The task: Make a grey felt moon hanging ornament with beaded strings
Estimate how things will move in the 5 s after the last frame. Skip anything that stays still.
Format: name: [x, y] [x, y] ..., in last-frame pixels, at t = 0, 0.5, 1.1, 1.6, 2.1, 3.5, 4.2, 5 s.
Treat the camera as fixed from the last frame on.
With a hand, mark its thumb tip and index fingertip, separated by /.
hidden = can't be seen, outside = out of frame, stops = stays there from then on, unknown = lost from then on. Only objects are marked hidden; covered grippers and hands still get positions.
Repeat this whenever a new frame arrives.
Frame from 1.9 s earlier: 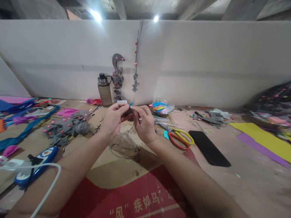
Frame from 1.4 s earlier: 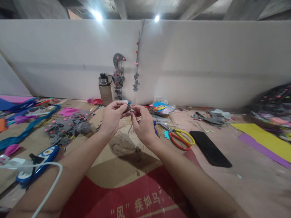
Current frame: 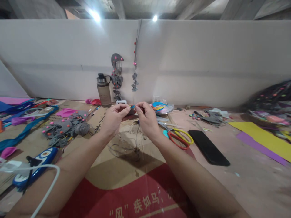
grey felt moon: [131, 112] [120, 100] [118, 100] hidden hidden [127, 115] [128, 118] [128, 121]
grey yarn string: [136, 140] [141, 141] [140, 141] [139, 144] [137, 147] [137, 148] [136, 147] [139, 144]
left hand: [132, 108]/[130, 109] [130, 118]/[134, 116] [129, 117]/[134, 114] [130, 119]/[133, 116] [127, 116]/[129, 114] [129, 113]/[130, 112] [129, 112]/[130, 109] [133, 112]/[132, 111]
right hand: [136, 107]/[135, 109] [136, 108]/[136, 111] [134, 109]/[134, 111] [133, 113]/[132, 114] unknown

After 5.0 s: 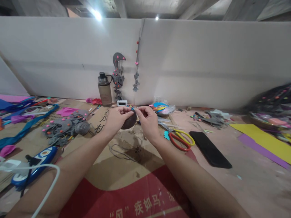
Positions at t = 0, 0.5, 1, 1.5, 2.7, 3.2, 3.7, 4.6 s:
grey felt moon: [130, 121] [129, 121] [133, 118] [134, 116] [134, 115] [134, 116] [131, 120] [130, 115]
left hand: [135, 112]/[134, 111] [134, 111]/[133, 109] [134, 110]/[137, 109] [136, 110]/[137, 108] [135, 109]/[134, 110] [134, 109]/[134, 110] [130, 110]/[130, 112] [131, 116]/[133, 115]
right hand: [137, 110]/[137, 111] [137, 110]/[137, 112] [137, 109]/[136, 112] [137, 110]/[137, 112] [138, 109]/[138, 111] [137, 108]/[137, 110] [131, 112]/[133, 113] [135, 114]/[139, 117]

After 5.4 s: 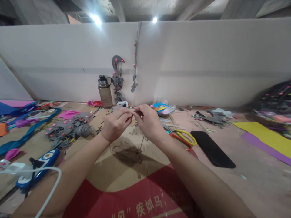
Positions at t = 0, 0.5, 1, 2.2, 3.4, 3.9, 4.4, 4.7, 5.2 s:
grey felt moon: [118, 108] [117, 106] [118, 104] [131, 115] [115, 101] [116, 102] [116, 102] [131, 109] [132, 113]
grey yarn string: [142, 144] [138, 146] [138, 143] [139, 142] [139, 142] [138, 144] [135, 139] [138, 138] [139, 140]
left hand: [131, 117]/[133, 117] [129, 116]/[133, 112] [130, 116]/[133, 109] [132, 108]/[131, 109] [128, 115]/[133, 112] [127, 113]/[131, 110] [128, 113]/[131, 110] [133, 118]/[140, 108] [134, 115]/[134, 110]

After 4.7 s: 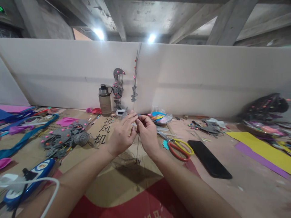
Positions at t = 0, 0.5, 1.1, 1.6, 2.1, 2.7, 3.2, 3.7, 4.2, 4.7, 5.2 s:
grey felt moon: [132, 118] [132, 122] [130, 132] [129, 131] [129, 131] [128, 132] [129, 131] [130, 128] [129, 128] [129, 129] [126, 128]
left hand: [134, 127]/[140, 117] [134, 124]/[134, 119] [134, 123]/[133, 125] [134, 121]/[134, 124] [134, 121]/[133, 124] [134, 121]/[134, 125] [134, 121]/[135, 124] [133, 121]/[134, 121] [133, 121]/[132, 118] [135, 121]/[133, 119] [129, 117]/[127, 116]
right hand: [136, 119]/[136, 119] [134, 122]/[135, 122] [135, 122]/[136, 120] [134, 123]/[134, 120] [134, 123]/[134, 122] [134, 124]/[135, 120] [135, 123]/[136, 121] [138, 119]/[135, 118] [137, 120]/[136, 120] [138, 118]/[137, 120] [131, 124]/[132, 120]

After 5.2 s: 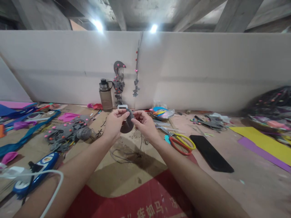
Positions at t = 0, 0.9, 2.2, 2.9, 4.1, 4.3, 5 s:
grey felt moon: [127, 123] [133, 116] [133, 117] [136, 121] [132, 119] stops
left hand: [130, 112]/[128, 111] [135, 115]/[133, 108] [138, 121]/[135, 112] [136, 115]/[138, 112] [135, 112]/[132, 113] stops
right hand: [132, 119]/[133, 114] [135, 117]/[136, 115] [139, 111]/[139, 113] [138, 113]/[137, 114] [135, 116]/[134, 117] [136, 115]/[135, 117] [138, 115]/[138, 116]

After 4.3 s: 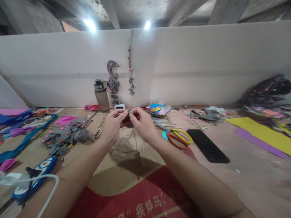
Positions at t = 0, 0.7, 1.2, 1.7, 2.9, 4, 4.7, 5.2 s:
grey felt moon: [126, 118] [127, 120] [126, 120] [128, 120] [126, 118] [116, 114] [116, 116] [113, 116]
grey yarn string: [136, 140] [135, 141] [135, 141] [137, 140] [135, 141] [128, 140] stops
scissors with red and yellow handles: [175, 136] [175, 136] [175, 136] [175, 136] [175, 136] [175, 136] [176, 141] [174, 136]
left hand: [129, 111]/[127, 112] [130, 112]/[128, 114] [130, 112]/[128, 113] [130, 113]/[131, 114] [127, 112]/[128, 113] [120, 108]/[119, 109] [119, 108]/[119, 110] [118, 109]/[117, 110]
right hand: [130, 114]/[130, 116] [132, 114]/[132, 115] [132, 113]/[132, 115] [133, 112]/[132, 114] [131, 113]/[130, 112] [157, 118]/[157, 122] [169, 126]/[170, 130] [176, 135]/[175, 128]

